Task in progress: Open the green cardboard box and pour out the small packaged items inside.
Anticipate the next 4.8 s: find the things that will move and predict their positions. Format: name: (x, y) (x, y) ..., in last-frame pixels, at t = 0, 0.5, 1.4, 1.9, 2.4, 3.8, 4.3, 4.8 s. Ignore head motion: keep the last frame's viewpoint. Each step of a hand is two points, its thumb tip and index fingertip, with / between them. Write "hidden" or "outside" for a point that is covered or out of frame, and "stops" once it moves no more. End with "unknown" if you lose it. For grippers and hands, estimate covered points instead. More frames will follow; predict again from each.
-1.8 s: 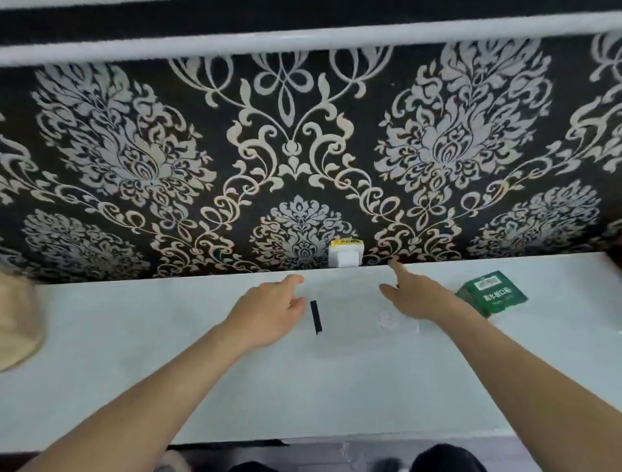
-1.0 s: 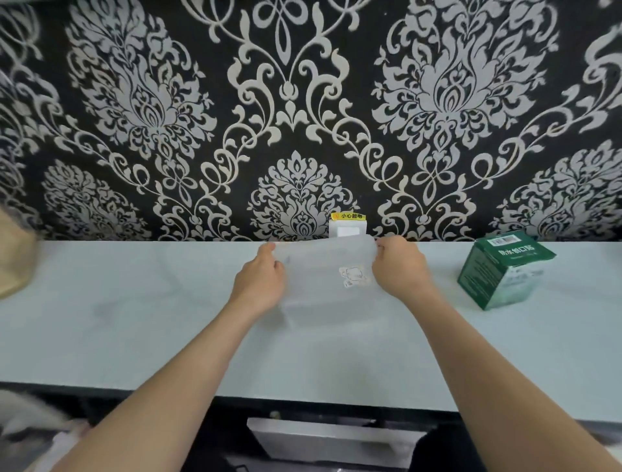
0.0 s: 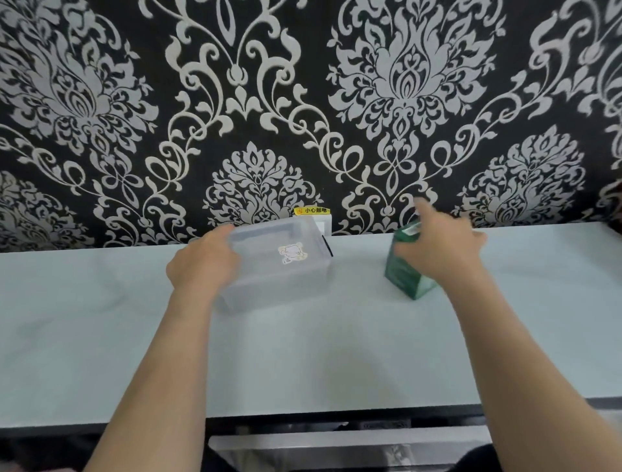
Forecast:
transparent plastic storage box: (275, 270) (238, 254) (223, 255) stops
transparent lid with sticker: (272, 251) (239, 236) (226, 239) stops
green cardboard box: (416, 263) (314, 265) (302, 274) (310, 275) (317, 282) (314, 275) (334, 283) (337, 284)
left hand: (219, 244)/(227, 217) (256, 243)/(244, 224) (290, 269)/(297, 240) (289, 247)/(290, 243) (271, 234)/(279, 242) (275, 223)/(287, 225) (294, 229)/(282, 219) (341, 236)/(314, 231)
right hand: (399, 238)/(416, 207) (291, 263)/(311, 225) (307, 277)/(302, 228) (303, 245)/(305, 229) (311, 261)/(301, 238) (319, 251)/(304, 232) (352, 232)/(356, 231) (351, 241)/(347, 253)

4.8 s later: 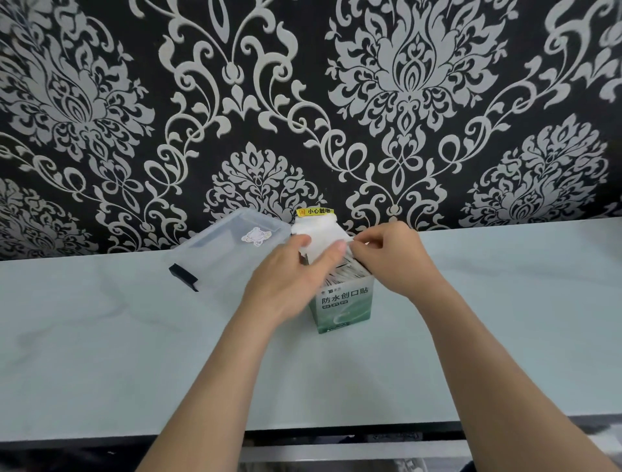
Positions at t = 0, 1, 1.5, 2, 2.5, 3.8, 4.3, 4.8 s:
green cardboard box: (340, 289) (339, 285) (356, 272) (352, 266) (362, 254) (360, 249) (371, 229) (331, 242)
bunch of wrapped bandages: (345, 272) (337, 261) (346, 259) (340, 259) (323, 260) (316, 284) (317, 295) (316, 301)
left hand: (343, 239)/(316, 234) (313, 252)/(322, 238) (336, 265)/(342, 262) (338, 271)/(336, 259) (289, 270)/(290, 271) (273, 240)/(284, 237) (275, 273)/(274, 266) (297, 244)/(287, 266)
right hand: (355, 244)/(350, 257) (328, 311)/(333, 256) (354, 298)/(353, 242) (352, 294)/(344, 231) (382, 269)/(370, 220) (352, 277)/(352, 218) (373, 254)/(374, 205) (323, 264)/(332, 213)

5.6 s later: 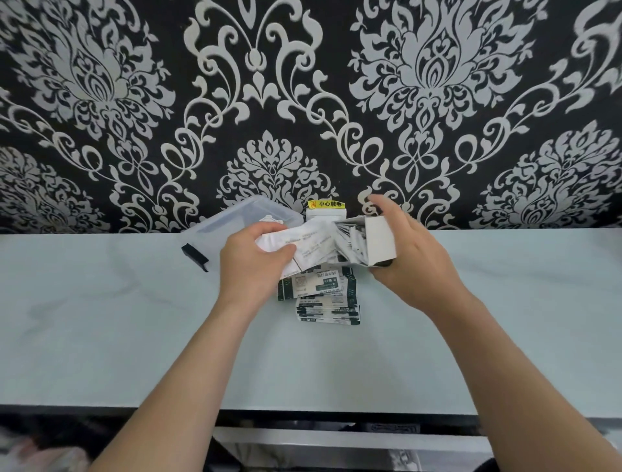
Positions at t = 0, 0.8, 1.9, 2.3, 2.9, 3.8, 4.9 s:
green cardboard box: (369, 241) (407, 233) (377, 227) (359, 235) (361, 233) (312, 245) (328, 237)
bunch of wrapped bandages: (319, 277) (328, 283) (316, 301) (317, 297) (303, 300) (289, 306) (289, 306)
left hand: (291, 242)/(287, 224) (380, 294)/(361, 248) (355, 238)/(341, 225) (306, 257)/(302, 234) (325, 291)/(308, 269) (296, 276)/(275, 226) (275, 273)/(264, 218)
right hand: (370, 261)/(372, 195) (412, 256)/(412, 207) (385, 250)/(370, 205) (382, 266)/(346, 216) (380, 260)/(356, 210) (335, 269)/(307, 222) (335, 258)/(319, 213)

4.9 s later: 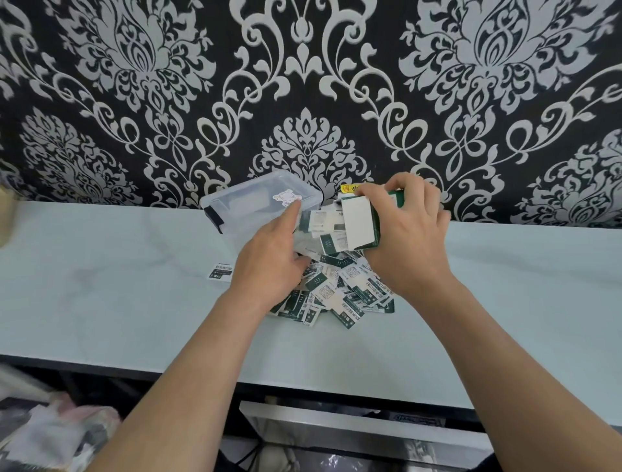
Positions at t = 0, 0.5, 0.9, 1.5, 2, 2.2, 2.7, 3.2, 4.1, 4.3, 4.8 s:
green cardboard box: (367, 221) (381, 216) (380, 223) (368, 219) (383, 211) (392, 210) (426, 201) (398, 214) (458, 199) (461, 216) (466, 240)
bunch of wrapped bandages: (321, 287) (321, 281) (316, 282) (324, 280) (324, 279) (329, 277) (330, 277) (336, 281) (345, 271) stops
left hand: (309, 254)/(301, 198) (284, 242)/(300, 232) (359, 320)/(357, 253) (362, 282)/(329, 245) (344, 276)/(329, 231) (348, 271)/(341, 236) (369, 298)/(369, 251) (351, 244)/(351, 208) (341, 210)/(363, 202) (402, 234)/(416, 220) (444, 247)/(457, 205)
right hand: (373, 243)/(360, 195) (403, 250)/(369, 200) (402, 249)/(370, 201) (389, 244)/(355, 208) (400, 230)/(383, 192) (409, 227)/(393, 190) (437, 226)/(432, 179) (405, 231)/(404, 193) (453, 228)/(496, 181) (446, 225)/(474, 204) (462, 265)/(465, 233)

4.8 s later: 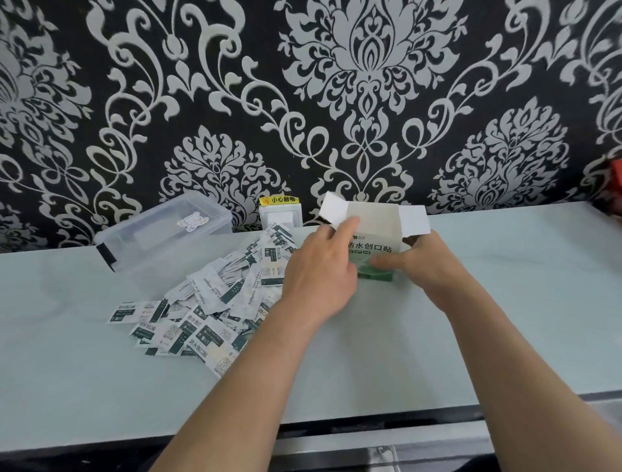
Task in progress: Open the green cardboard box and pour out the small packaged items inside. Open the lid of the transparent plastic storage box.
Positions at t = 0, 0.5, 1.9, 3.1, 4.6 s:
transparent plastic storage box: (165, 243) (165, 243) (165, 243) (179, 247) (162, 248)
green cardboard box: (374, 240) (397, 221) (415, 245) stops
bunch of wrapped bandages: (222, 302) (222, 302) (236, 298) (258, 311) (258, 311)
left hand: (349, 252)/(356, 209) (370, 256)/(372, 256) (270, 297)/(252, 261) (119, 241)/(103, 228) (85, 242)/(105, 250)
right hand: (370, 266)/(371, 234) (429, 219)/(425, 189) (255, 255)/(252, 245) (209, 207)/(235, 205) (208, 219)/(207, 224)

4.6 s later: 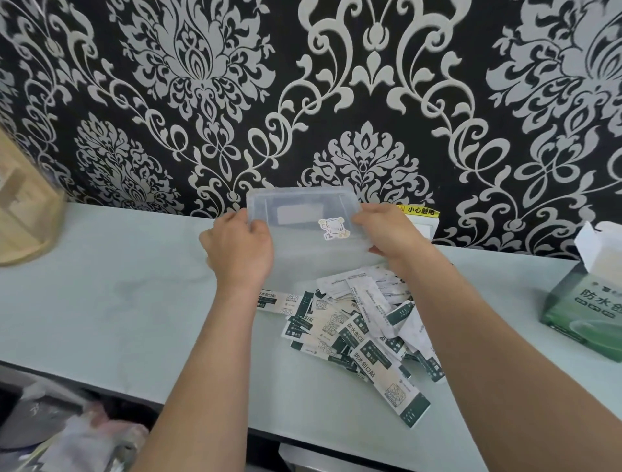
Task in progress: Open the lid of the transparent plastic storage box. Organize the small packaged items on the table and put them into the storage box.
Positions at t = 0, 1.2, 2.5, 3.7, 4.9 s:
transparent lid with sticker: (304, 218) (187, 278) stops
bunch of wrapped bandages: (358, 321) (358, 321) (358, 321) (358, 321) (383, 310)
green and white bandage packet: (390, 381) (390, 381) (357, 323) (369, 296) hidden
left hand: (246, 223)/(257, 233) (182, 287)/(188, 279) (339, 309)/(336, 315) (366, 285)/(367, 277) (440, 299)/(415, 265)
right hand: (356, 220)/(348, 224) (354, 218)/(349, 231) (389, 273)/(379, 285) (419, 272)/(408, 280) (467, 276)/(450, 277)

